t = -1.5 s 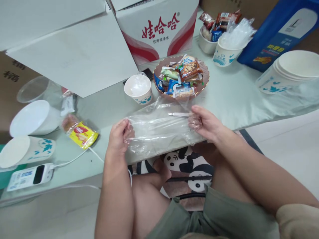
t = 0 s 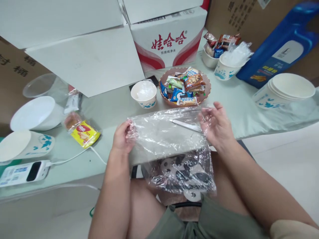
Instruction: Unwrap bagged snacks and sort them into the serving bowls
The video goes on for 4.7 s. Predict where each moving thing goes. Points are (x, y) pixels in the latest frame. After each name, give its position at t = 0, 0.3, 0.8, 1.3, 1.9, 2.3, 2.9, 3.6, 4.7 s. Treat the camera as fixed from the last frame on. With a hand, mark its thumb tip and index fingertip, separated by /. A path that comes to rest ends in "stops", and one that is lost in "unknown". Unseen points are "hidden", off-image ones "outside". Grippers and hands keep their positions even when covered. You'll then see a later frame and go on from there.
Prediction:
clear plastic film sheet: (172, 146) (169, 138) (175, 139) (173, 132) (174, 136) (168, 134) (171, 132) (178, 133) (182, 124)
left hand: (131, 117)/(128, 129) (134, 119)/(136, 125) (136, 120)/(135, 119) (134, 116)/(136, 122) (141, 120)/(139, 119) (124, 114)/(134, 118) (146, 123)/(138, 113) (154, 130)/(150, 128) (179, 144)/(171, 135)
right hand: (208, 108)/(210, 107) (186, 128)/(186, 126) (203, 123)/(207, 122) (194, 123)/(198, 124) (196, 123)/(199, 125) (199, 122)/(200, 121) (198, 120)/(199, 114) (196, 124)/(202, 121) (178, 151)/(171, 140)

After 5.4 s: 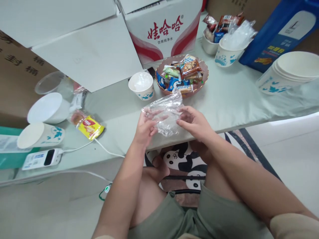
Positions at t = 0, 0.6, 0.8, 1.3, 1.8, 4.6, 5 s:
clear plastic film sheet: (164, 114) (162, 126) (166, 121) (168, 123) (168, 130) hidden hidden
yellow and brown snack packets: (91, 127) (91, 127) (91, 127) (91, 127) (91, 127) hidden (146, 113)
left hand: (157, 119)/(151, 112) (152, 112)/(152, 115) (156, 112)/(157, 113) (154, 117)/(153, 116) (159, 124)/(158, 116) (106, 114)/(115, 117) (112, 105)/(119, 107)
right hand: (174, 124)/(175, 114) (177, 124)/(174, 121) (178, 118)/(177, 116) (176, 121)/(178, 117) (172, 127)/(170, 120) unknown

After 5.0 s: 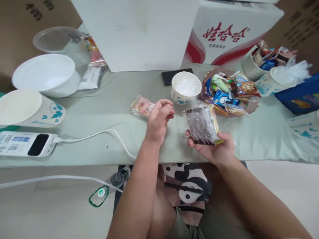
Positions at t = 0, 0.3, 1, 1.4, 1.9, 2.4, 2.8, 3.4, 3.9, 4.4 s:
yellow and brown snack packets: (202, 124) (192, 115) (202, 128) (196, 127) (183, 111) (192, 124) (199, 129) (196, 126) (202, 123) (204, 124)
clear plastic film wrap: (201, 122) (189, 113) (202, 130) (196, 128) (182, 111) (193, 123) (201, 127) (188, 119) (196, 116) (192, 110)
white utility knife: (215, 130) (210, 127) (223, 128) (205, 127) (202, 131) (211, 127) (224, 134) stops
left hand: (173, 104)/(171, 107) (197, 119)/(181, 104) (202, 133)/(192, 107) (197, 127)/(189, 111) (181, 109)/(167, 100) (193, 127)/(192, 120) (200, 136)/(200, 128) (187, 107)/(184, 110) (173, 110)/(169, 106) (188, 116)/(179, 112)
right hand: (209, 130)/(189, 122) (211, 129)/(205, 127) (231, 131)/(225, 129) (214, 134)/(212, 127) (210, 136)/(206, 132) (214, 134)/(211, 129) (209, 134)/(206, 136) (203, 134)/(198, 125) (236, 126)/(236, 129) (218, 129)/(218, 124)

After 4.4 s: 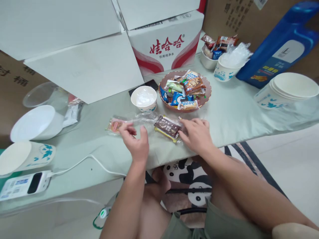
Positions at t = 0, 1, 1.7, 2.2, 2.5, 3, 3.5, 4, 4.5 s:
yellow and brown snack packets: (168, 128) (169, 124) (197, 114) (180, 99) stops
clear plastic film wrap: (149, 121) (148, 130) (153, 138) (141, 137) (144, 148) (157, 139) (168, 134) (165, 136) (170, 137)
left hand: (145, 127)/(137, 126) (144, 139)/(143, 143) (131, 137)/(131, 142) (125, 143)/(125, 148) (126, 146)/(128, 153) (123, 138)/(125, 138) (139, 129)/(141, 130) (135, 123)/(137, 125) (136, 138)/(132, 138)
right hand: (181, 129)/(180, 125) (168, 133)/(166, 119) (199, 123)/(206, 110) (190, 116)/(186, 106) (170, 149)/(170, 120) (181, 119)/(180, 122) (204, 118)/(202, 119) (192, 128)/(195, 125) (200, 121)/(203, 124)

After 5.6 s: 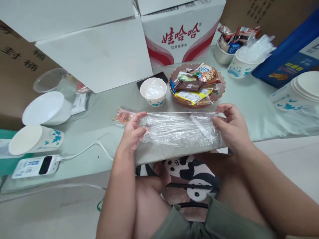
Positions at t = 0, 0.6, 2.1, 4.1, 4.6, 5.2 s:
clear plastic film wrap: (179, 129) (173, 136) (173, 127) hidden hidden hidden
pink and green snack packets: (125, 118) (125, 118) (125, 118) (125, 118) (119, 120) (166, 123)
clear plastic film wrap: hidden hidden hidden (105, 122) (110, 121) (157, 125)
left hand: (148, 129)/(146, 114) (149, 121)/(149, 108) (155, 122)/(142, 110) (129, 118)/(128, 128) (96, 128)/(98, 137) (162, 124)/(159, 113)
right hand: (212, 117)/(216, 109) (173, 132)/(174, 133) (180, 127)/(187, 109) (133, 86)/(137, 89) (124, 128)/(119, 119) (172, 123)/(168, 119)

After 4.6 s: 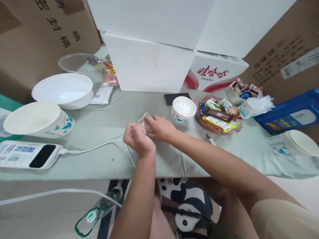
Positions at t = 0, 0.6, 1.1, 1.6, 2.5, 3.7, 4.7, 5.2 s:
white utility knife: (211, 140) (217, 144) (221, 147) (211, 147) (227, 149) stops
pink and green snack packets: (145, 123) (201, 139) (195, 138) (190, 131) (201, 149) (204, 146) (212, 153) (302, 102)
clear plastic film wrap: (145, 123) (209, 141) (206, 139) (204, 132) (204, 143) (213, 164) (204, 155) (226, 173)
left hand: (138, 127)/(139, 137) (206, 140)/(196, 129) (199, 136)/(187, 129) (196, 133)/(180, 127) (195, 136)/(188, 137) (202, 158)/(198, 169) (183, 136)/(181, 137) (183, 135)/(183, 139)
right hand: (149, 133)/(145, 123) (214, 141)/(202, 136) (220, 151)/(217, 151) (213, 152)/(204, 146) (202, 158)/(201, 142) (217, 162)/(209, 162) (206, 155)/(202, 140) (283, 105)/(281, 98)

